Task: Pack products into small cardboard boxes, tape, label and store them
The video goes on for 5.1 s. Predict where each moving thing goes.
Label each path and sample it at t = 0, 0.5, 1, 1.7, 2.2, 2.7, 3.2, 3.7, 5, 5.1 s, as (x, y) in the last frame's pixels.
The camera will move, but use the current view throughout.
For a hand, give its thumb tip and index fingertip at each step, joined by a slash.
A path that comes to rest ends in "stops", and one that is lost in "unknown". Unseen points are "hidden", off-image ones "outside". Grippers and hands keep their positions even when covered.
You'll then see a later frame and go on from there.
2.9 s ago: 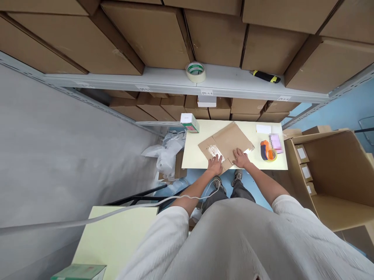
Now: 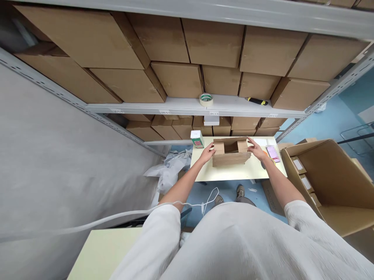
orange and blue tape dispenser: (267, 159) (267, 159) (267, 159) (267, 159) (265, 157) (264, 158) (247, 143) (238, 145) stops
left hand: (216, 148)/(214, 141) (219, 150)/(215, 142) (219, 153)/(217, 148) (230, 157)/(232, 150) (237, 159)/(238, 154) (237, 160)/(238, 155) (234, 160)/(238, 155) (226, 160)/(228, 154) (226, 147)/(226, 144) (227, 147)/(227, 144)
right hand: (248, 149)/(246, 138) (245, 147)/(244, 144) (244, 154)/(242, 147) (244, 155)/(242, 147) (261, 161)/(261, 159) (261, 162)/(262, 161) (253, 144)/(249, 144) (243, 145)/(243, 142) (246, 154)/(247, 146) (247, 154)/(247, 146)

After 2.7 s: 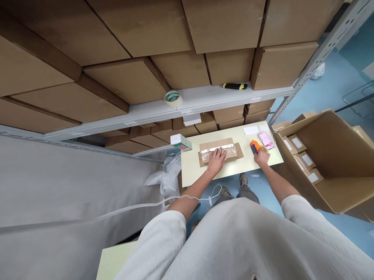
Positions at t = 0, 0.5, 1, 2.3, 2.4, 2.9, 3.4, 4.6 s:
orange and blue tape dispenser: (256, 148) (229, 140) (218, 146) (220, 147) (220, 147) (222, 148) (223, 149) (212, 147)
left hand: (225, 158)/(227, 151) (223, 158)/(226, 151) (214, 160)/(216, 152) (210, 147)/(210, 143) (211, 147)/(210, 143) (215, 144)/(212, 141) (218, 145)/(212, 142) (193, 151)/(185, 149)
right hand: (254, 152)/(255, 151) (238, 139)/(235, 139) (227, 143)/(227, 139) (233, 151)/(233, 142) (233, 151)/(233, 142) (233, 151)/(234, 143) (234, 152)/(234, 144) (226, 149)/(218, 139)

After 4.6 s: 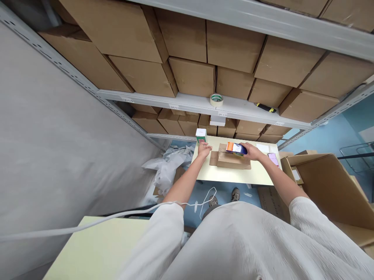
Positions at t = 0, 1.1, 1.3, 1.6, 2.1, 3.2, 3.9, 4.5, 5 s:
small brown cardboard box: (230, 157) (232, 157) (232, 157) (231, 157) (232, 157) (237, 157) stops
orange and blue tape dispenser: (236, 149) (228, 147) (229, 147) (229, 148) (231, 149) (273, 156) (262, 155) (264, 158) (269, 162)
left hand: (213, 148)/(207, 144) (220, 154)/(216, 150) (220, 153)/(216, 149) (219, 152)/(219, 147) (226, 162)/(223, 146) stops
right hand: (243, 155)/(238, 145) (241, 155)/(236, 143) (241, 155)/(235, 143) (241, 155)/(236, 144) (240, 155)/(237, 149) (276, 163)/(272, 158) (260, 161)/(258, 156) (259, 167)/(259, 163) (265, 166)/(266, 166)

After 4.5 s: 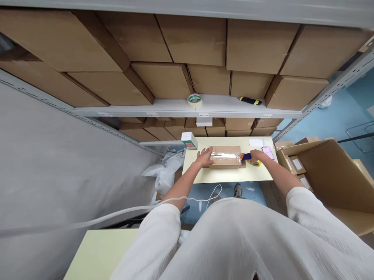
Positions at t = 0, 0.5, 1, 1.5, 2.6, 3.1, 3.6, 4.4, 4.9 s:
orange and blue tape dispenser: (249, 158) (257, 160) (255, 160) (257, 163) stops
left hand: (214, 163)/(212, 147) (214, 163)/(212, 148) (214, 163)/(211, 150) (218, 155)/(208, 146) (212, 159)/(209, 154) unknown
right hand: (251, 165)/(251, 160) (258, 162)/(260, 162) (253, 166)/(256, 164) (232, 156)/(239, 147) (237, 156)/(240, 155) (235, 150)/(238, 148) (236, 161)/(236, 161) (240, 150)/(236, 149) (231, 154)/(231, 139)

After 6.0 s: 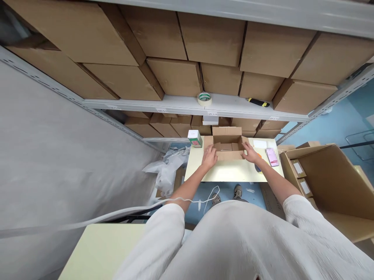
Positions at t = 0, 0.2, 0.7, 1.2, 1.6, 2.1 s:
left hand: (216, 155)/(217, 151) (215, 155)/(217, 151) (213, 167)/(213, 160) (222, 215)/(217, 204) outside/(207, 268) outside
right hand: (242, 153)/(241, 143) (242, 155)/(242, 146) (240, 159)/(238, 152) (237, 191)/(231, 186) (225, 237)/(216, 232) outside

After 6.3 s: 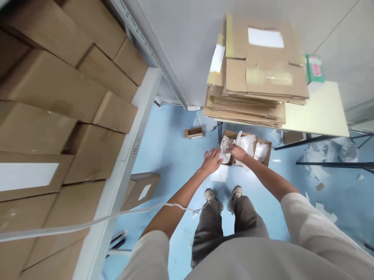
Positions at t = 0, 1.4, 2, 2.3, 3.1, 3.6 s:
white foam padding scraps: (226, 156) outside outside outside outside outside
left hand: (221, 159)/(222, 150) outside outside outside outside outside
right hand: (232, 152)/(228, 152) outside outside outside outside outside

